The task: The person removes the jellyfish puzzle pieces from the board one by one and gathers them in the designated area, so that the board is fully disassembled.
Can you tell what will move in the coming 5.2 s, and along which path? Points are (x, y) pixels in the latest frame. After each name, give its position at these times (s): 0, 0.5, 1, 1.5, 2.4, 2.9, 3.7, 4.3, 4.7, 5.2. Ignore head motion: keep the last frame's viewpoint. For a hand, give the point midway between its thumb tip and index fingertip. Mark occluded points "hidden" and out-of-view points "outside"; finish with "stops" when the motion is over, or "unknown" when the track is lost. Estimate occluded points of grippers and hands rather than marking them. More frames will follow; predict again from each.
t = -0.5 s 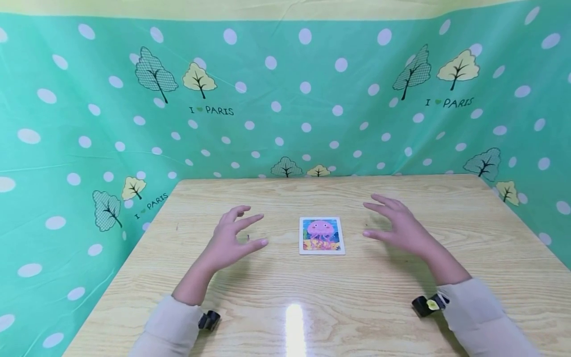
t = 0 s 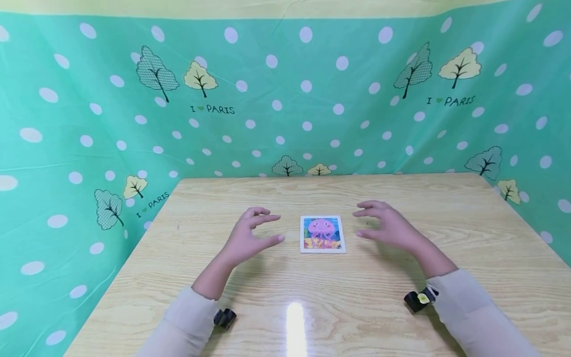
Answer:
left hand: (278, 229) (297, 231) (309, 231) (319, 233) stops
right hand: (355, 225) (344, 223) (337, 224) (335, 226) (334, 226) (335, 225) (335, 226) (335, 225) (335, 221) (343, 218)

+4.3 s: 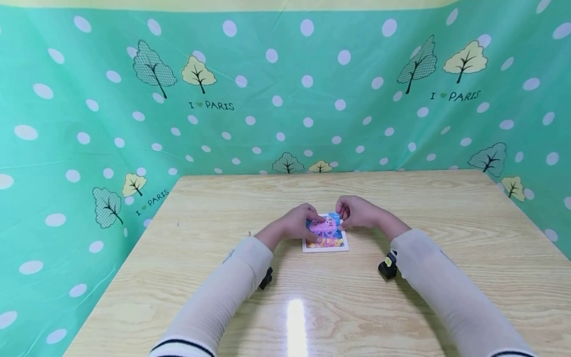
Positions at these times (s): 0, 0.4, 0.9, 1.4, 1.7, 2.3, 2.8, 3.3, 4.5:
blue and pink corner puzzle piece: (335, 219) (335, 218) (343, 216) (352, 211) (359, 208) (363, 203) (366, 203) (366, 205) hidden
right hand: (337, 223) (337, 219) (345, 216) (354, 211) (360, 207) (365, 201) (368, 203) (368, 203) (354, 208)

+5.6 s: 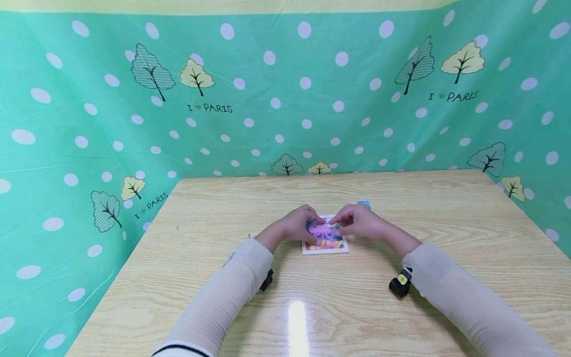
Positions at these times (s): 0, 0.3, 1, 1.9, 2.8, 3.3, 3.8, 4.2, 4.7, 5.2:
pink and dark teal edge puzzle piece: (335, 233) (335, 233) (335, 232) (335, 230) (355, 224) (365, 222) (370, 218) stops
right hand: (332, 230) (331, 233) (331, 235) (336, 227) (354, 221) (365, 220) (372, 216) (371, 221) (372, 216) (365, 214)

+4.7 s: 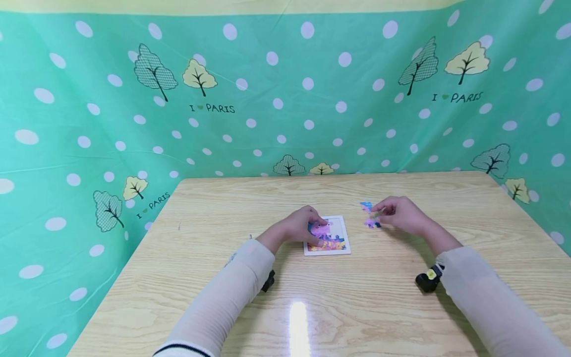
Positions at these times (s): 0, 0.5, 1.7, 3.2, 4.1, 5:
orange and blue corner puzzle piece: (340, 244) (340, 244) (340, 244) (339, 243) (340, 241) (356, 240)
right hand: (374, 218) (367, 215) (342, 232) (337, 244) (340, 242) (357, 240)

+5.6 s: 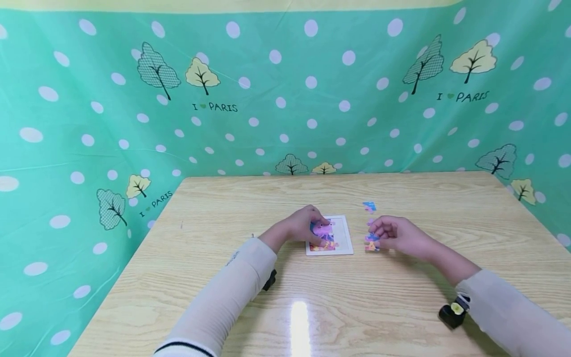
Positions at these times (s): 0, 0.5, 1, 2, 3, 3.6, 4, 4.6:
orange and blue corner puzzle piece: (372, 243) (381, 243) (385, 240) (385, 243) (385, 243) hidden hidden hidden
right hand: (374, 240) (382, 242) (385, 240) (380, 232) (352, 223) (334, 225) (328, 226) (328, 229)

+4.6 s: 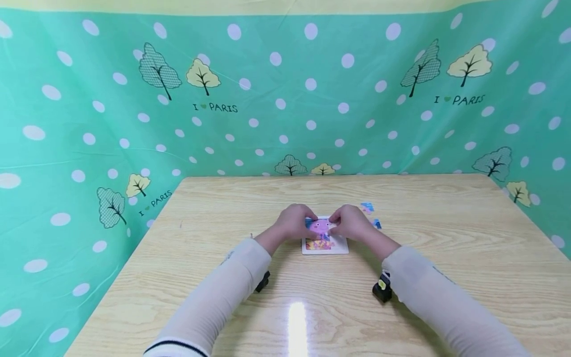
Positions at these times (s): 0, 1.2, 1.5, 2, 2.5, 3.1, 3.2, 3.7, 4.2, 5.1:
pink jellyfish face puzzle piece: (322, 226) (321, 226) (321, 225) (321, 226) (320, 225) (324, 222) (327, 218) (340, 216) (358, 214) (389, 208)
right hand: (327, 229) (326, 229) (326, 229) (326, 229) (325, 227) (329, 224) (332, 223) (344, 221) (361, 220) (393, 214)

